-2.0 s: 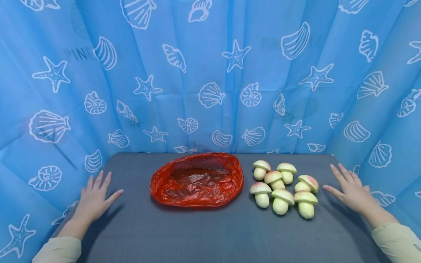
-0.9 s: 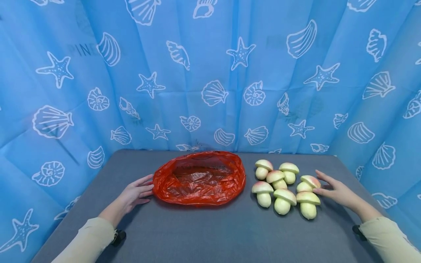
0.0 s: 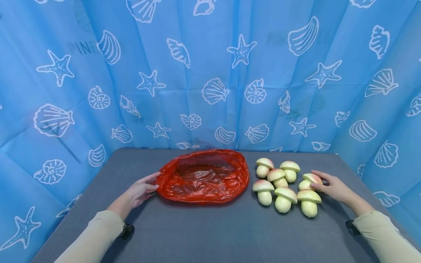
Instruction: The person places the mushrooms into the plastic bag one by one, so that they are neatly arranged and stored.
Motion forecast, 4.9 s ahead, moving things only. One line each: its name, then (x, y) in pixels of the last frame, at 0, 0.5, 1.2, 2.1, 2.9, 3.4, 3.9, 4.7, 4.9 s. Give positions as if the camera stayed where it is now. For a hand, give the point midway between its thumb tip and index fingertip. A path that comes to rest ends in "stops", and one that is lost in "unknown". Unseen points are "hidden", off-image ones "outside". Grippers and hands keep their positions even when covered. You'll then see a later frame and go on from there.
toy mushroom with pink-tinged cap: (310, 182) (317, 178) (315, 171) (307, 167) (298, 164) (291, 164) (284, 163) (273, 161) (271, 161)
right hand: (315, 178) (322, 173) (320, 165) (313, 162) (304, 158) (297, 158) (289, 156) (279, 156) (277, 156)

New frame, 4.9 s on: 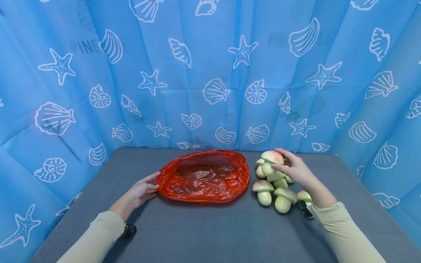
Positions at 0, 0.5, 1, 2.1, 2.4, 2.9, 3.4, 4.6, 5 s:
toy mushroom with pink-tinged cap: (271, 161) (265, 161) (257, 160) (236, 158) (230, 158) (218, 159) (206, 164) (192, 167) (190, 165)
right hand: (277, 156) (271, 155) (263, 154) (242, 153) (235, 153) (223, 154) (210, 159) (198, 163) (200, 160)

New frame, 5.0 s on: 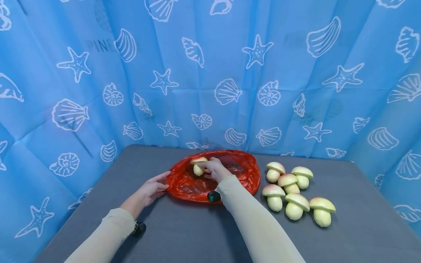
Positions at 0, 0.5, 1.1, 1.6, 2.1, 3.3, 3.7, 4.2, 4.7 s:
right hand: (209, 161) (205, 165) (214, 165) (222, 161) (228, 159) (256, 158) (265, 158) (275, 162) (288, 167)

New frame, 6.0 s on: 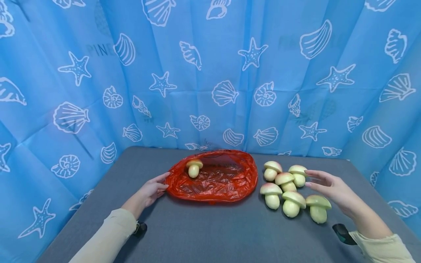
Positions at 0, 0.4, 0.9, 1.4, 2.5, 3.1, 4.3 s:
toy mushroom with yellow-green cap: (318, 207) (318, 207) (318, 207) (318, 207) (320, 206) (322, 199) (304, 184)
right hand: (310, 178) (315, 188) (320, 192) (320, 195) (319, 198) (322, 190) (308, 179)

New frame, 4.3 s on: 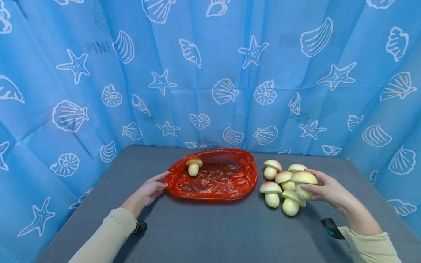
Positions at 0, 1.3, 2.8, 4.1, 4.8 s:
toy mushroom with yellow-green cap: (304, 183) (284, 177) (257, 169) (234, 165) (223, 165)
right hand: (308, 177) (288, 175) (261, 166) (239, 166) (226, 166)

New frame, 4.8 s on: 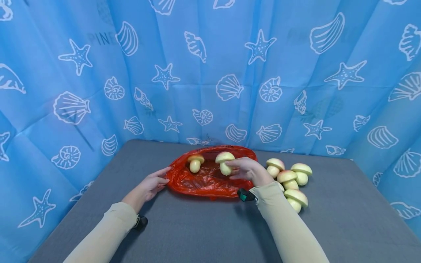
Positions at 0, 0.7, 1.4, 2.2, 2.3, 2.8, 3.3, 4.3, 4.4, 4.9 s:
toy mushroom with yellow-green cap: (225, 162) (218, 160) (214, 160) stops
right hand: (229, 164) (225, 160) (221, 160) (221, 162) (221, 163) (222, 162) (223, 161) (235, 158) (237, 157) (245, 159)

